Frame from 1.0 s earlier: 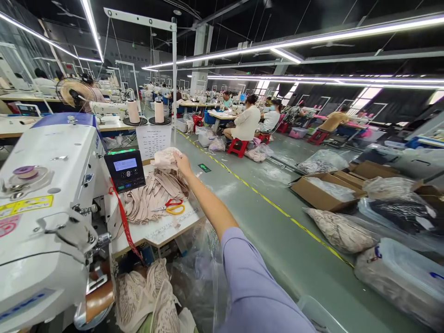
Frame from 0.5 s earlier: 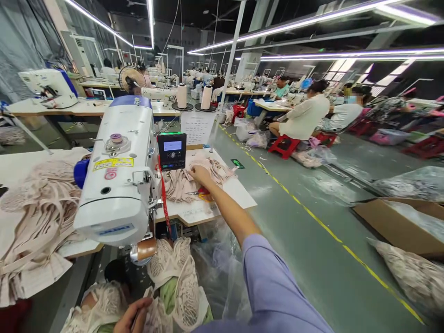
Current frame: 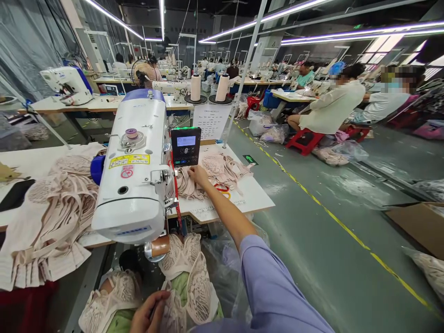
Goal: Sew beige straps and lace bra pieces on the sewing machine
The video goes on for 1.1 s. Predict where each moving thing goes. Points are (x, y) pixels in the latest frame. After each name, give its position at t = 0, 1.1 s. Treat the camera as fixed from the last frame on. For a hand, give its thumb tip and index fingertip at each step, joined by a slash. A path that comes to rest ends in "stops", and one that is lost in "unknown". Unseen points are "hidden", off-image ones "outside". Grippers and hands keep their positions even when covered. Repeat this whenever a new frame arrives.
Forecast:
beige lace bra piece: (194, 287) (169, 311)
right hand: (187, 169)/(190, 172) (186, 249)/(180, 255)

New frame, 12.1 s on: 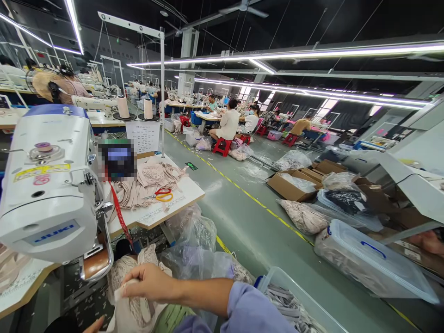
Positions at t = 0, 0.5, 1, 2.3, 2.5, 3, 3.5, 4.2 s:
beige lace bra piece: (137, 305) (135, 283) outside (113, 309) (111, 312) (111, 313) (109, 309) (107, 295)
beige strap: (119, 292) (102, 325) outside (113, 289) (117, 288) (120, 290) (115, 277) hidden
right hand: (113, 303)/(118, 299) outside outside (115, 285)/(115, 291) (114, 294)/(115, 300) (113, 298)/(112, 304) (106, 282)/(107, 286) (107, 268)/(102, 263)

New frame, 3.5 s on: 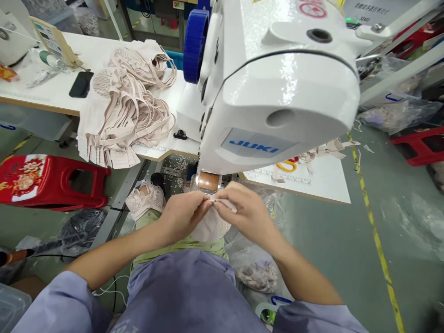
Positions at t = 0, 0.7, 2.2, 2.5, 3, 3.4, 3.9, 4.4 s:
beige lace bra piece: (210, 224) (208, 208) (224, 198) (222, 198) (220, 199) (215, 198) (178, 234) (191, 211)
beige strap: (222, 203) hidden hidden hidden hidden hidden (184, 207) (178, 194)
left hand: (209, 201)/(202, 210) (194, 190)/(203, 183) (197, 189)/(200, 196) (197, 188)/(202, 192) (195, 190)/(200, 187) (197, 188)/(197, 185) (178, 198)/(181, 207) (172, 199)/(172, 203)
right hand: (216, 201)/(214, 204) (215, 186)/(212, 178) (219, 172)/(219, 172) (221, 174)/(221, 177) (222, 177)/(221, 171) (221, 177)/(220, 173) (184, 221)/(181, 215) (177, 201)/(177, 200)

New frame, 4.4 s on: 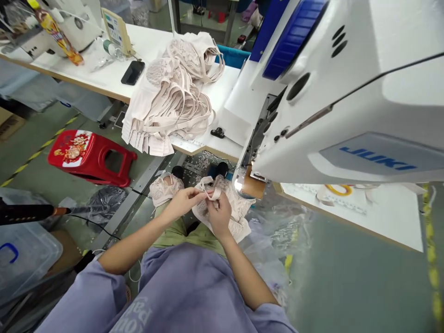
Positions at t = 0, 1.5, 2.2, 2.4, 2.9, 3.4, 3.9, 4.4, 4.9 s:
beige lace bra piece: (221, 209) (247, 223) (234, 223) (229, 217) (230, 214) (230, 213) (241, 218) (251, 224) (262, 210)
beige strap: (210, 190) hidden hidden hidden hidden hidden (225, 206) (262, 210) hidden
scissors with red and yellow handles: (336, 190) (356, 175) (247, 228) (242, 223) (243, 228) (244, 226) (314, 181) (334, 187) (334, 187)
left hand: (204, 193)/(202, 197) (231, 202)/(220, 206) (229, 200)/(226, 208) (223, 202)/(224, 209) (227, 196)/(222, 205) (225, 194)/(221, 204) (226, 194)/(227, 196) (255, 219)/(240, 224) (253, 195)/(251, 192)
right hand: (208, 196)/(207, 194) (353, 175)/(352, 168) (245, 234)/(247, 218) (242, 230)/(242, 215) (239, 239)/(243, 220) (245, 233)/(242, 218) (312, 182)/(317, 176) (259, 232)/(240, 208) (273, 180)/(275, 183)

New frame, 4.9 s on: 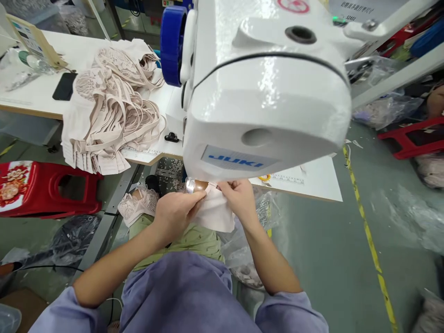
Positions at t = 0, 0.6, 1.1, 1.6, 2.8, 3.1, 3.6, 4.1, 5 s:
beige lace bra piece: (214, 211) (210, 202) (213, 202) (202, 200) (207, 208) (212, 216) (206, 232) (181, 251) (212, 254)
beige strap: hidden hidden hidden hidden hidden (226, 206) (212, 240) (176, 207) hidden
left hand: (201, 199)/(203, 195) (198, 190)/(191, 200) (197, 190)/(189, 200) (189, 192)/(187, 193) (191, 195)/(195, 194) (203, 233)/(198, 207) (194, 224)/(194, 227) (161, 232)/(159, 246) (207, 237)/(192, 242)
right hand: (217, 180)/(221, 181) (212, 168)/(211, 170) unknown

